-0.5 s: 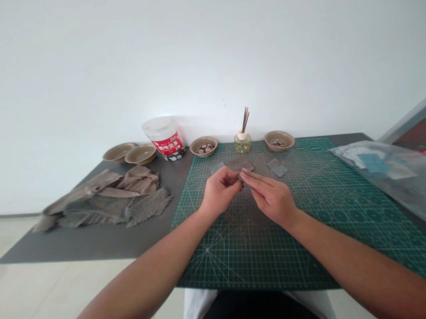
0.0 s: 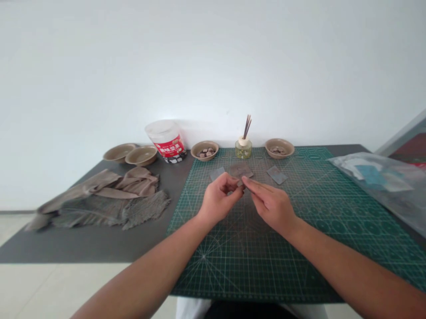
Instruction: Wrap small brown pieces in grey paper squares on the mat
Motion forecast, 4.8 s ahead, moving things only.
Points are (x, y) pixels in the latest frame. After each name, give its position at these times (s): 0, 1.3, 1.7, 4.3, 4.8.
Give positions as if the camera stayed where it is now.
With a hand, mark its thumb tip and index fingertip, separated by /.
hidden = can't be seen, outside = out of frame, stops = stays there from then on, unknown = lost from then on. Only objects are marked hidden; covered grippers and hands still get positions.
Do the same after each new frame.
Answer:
small brown piece: (240, 184) (234, 179) (244, 193) (244, 209) (244, 209)
left hand: (244, 188)/(237, 190) (236, 182)/(232, 184) (246, 195)/(239, 197) (241, 218)/(240, 206) (242, 219)/(240, 207)
right hand: (254, 194)/(241, 179) (243, 205)/(239, 194) (248, 199)/(246, 197) unknown

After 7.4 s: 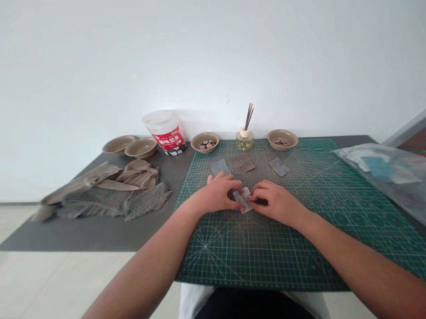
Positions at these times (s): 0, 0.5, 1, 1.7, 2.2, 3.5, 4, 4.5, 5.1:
small brown piece: (248, 198) (242, 196) (241, 193) (244, 192) (242, 193) (250, 198) (245, 192) (251, 190) (248, 192)
right hand: (253, 207)/(254, 208) (246, 203)/(248, 204) (246, 203)/(247, 203) (244, 202)/(246, 202) (244, 200)/(243, 199) (254, 205)/(254, 204) (250, 202)/(252, 202) (250, 194)/(251, 195) (249, 201)/(251, 202)

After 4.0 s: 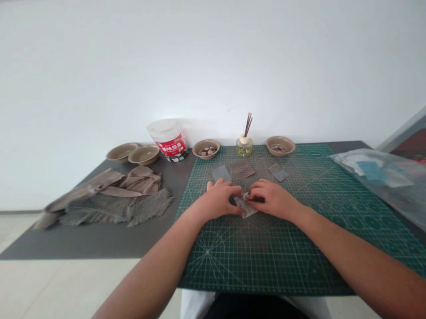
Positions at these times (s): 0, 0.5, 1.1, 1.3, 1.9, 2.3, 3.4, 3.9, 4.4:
grey paper square: (246, 206) (247, 206) (245, 207) (246, 205) (245, 209) (224, 176) (199, 175) (195, 184) (195, 184)
small brown piece: (246, 198) (251, 195) (249, 197) (251, 188) hidden hidden hidden (254, 183) (245, 182)
left hand: (246, 217)/(239, 202) (245, 217)/(239, 201) (244, 217)/(239, 202) (245, 216)/(246, 198) (242, 217)/(245, 201) (228, 181)/(221, 173) (202, 183)/(204, 175) (254, 199)/(259, 187) (246, 187)/(247, 182)
right hand: (251, 207)/(253, 207) (251, 199)/(252, 200) (250, 206)/(251, 207) (256, 197)/(251, 191) (266, 199)/(258, 195) (266, 201)/(260, 199) (265, 201)/(259, 199) (256, 189)/(258, 179) (260, 176)/(264, 179)

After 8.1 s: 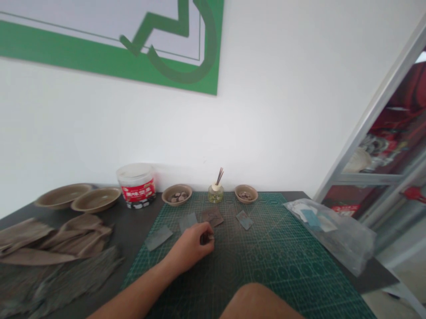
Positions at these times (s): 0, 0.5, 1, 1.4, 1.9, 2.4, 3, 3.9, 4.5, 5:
small brown piece: (211, 237) (211, 238) (208, 231) (206, 225) (206, 224) (207, 224) (205, 219) stops
bunch of brown reed sticks: (220, 176) (220, 176) (220, 176) (220, 176) (219, 176) (220, 178) (221, 176) (235, 202) (233, 208) (238, 179)

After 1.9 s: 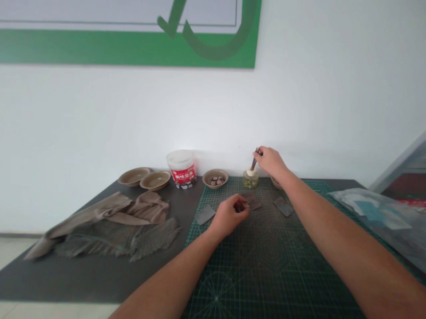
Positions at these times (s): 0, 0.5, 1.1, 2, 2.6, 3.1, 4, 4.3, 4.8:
bunch of brown reed sticks: (255, 159) (256, 162) (257, 160) (277, 186) (274, 192) (279, 163) (265, 160) (261, 158) (257, 161)
right hand: (254, 155)/(254, 156) (250, 159)/(253, 161) (254, 155)/(256, 157) (290, 179)/(287, 180) (287, 182)/(285, 185) (285, 157)/(283, 159) (264, 155)/(264, 158) (256, 154)/(258, 157) (254, 186)/(260, 180)

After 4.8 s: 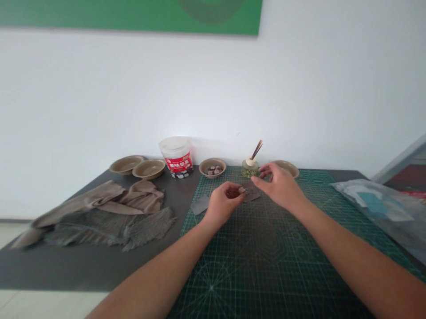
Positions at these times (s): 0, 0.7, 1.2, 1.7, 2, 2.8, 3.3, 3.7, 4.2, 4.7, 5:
small brown piece: (242, 190) (245, 195) (284, 171) (286, 171) hidden hidden hidden hidden hidden hidden hidden
left hand: (246, 195)/(242, 191) (245, 203)/(246, 194) (249, 203)/(248, 199) (249, 203)/(248, 199) (249, 204)/(248, 200) (251, 205)/(249, 201) (251, 215)/(248, 218) (249, 224)/(247, 226) (254, 234)/(248, 232) (253, 231)/(247, 231) (250, 225)/(241, 228)
right hand: (253, 177)/(260, 170) (245, 198)/(246, 195) (284, 171)/(288, 171) (285, 170)/(290, 170) (285, 171)/(291, 171) (288, 171)/(292, 168) (251, 180)/(254, 181) (205, 170)/(207, 168) (204, 174)/(203, 174) (201, 172)/(202, 171) (202, 172)/(205, 169)

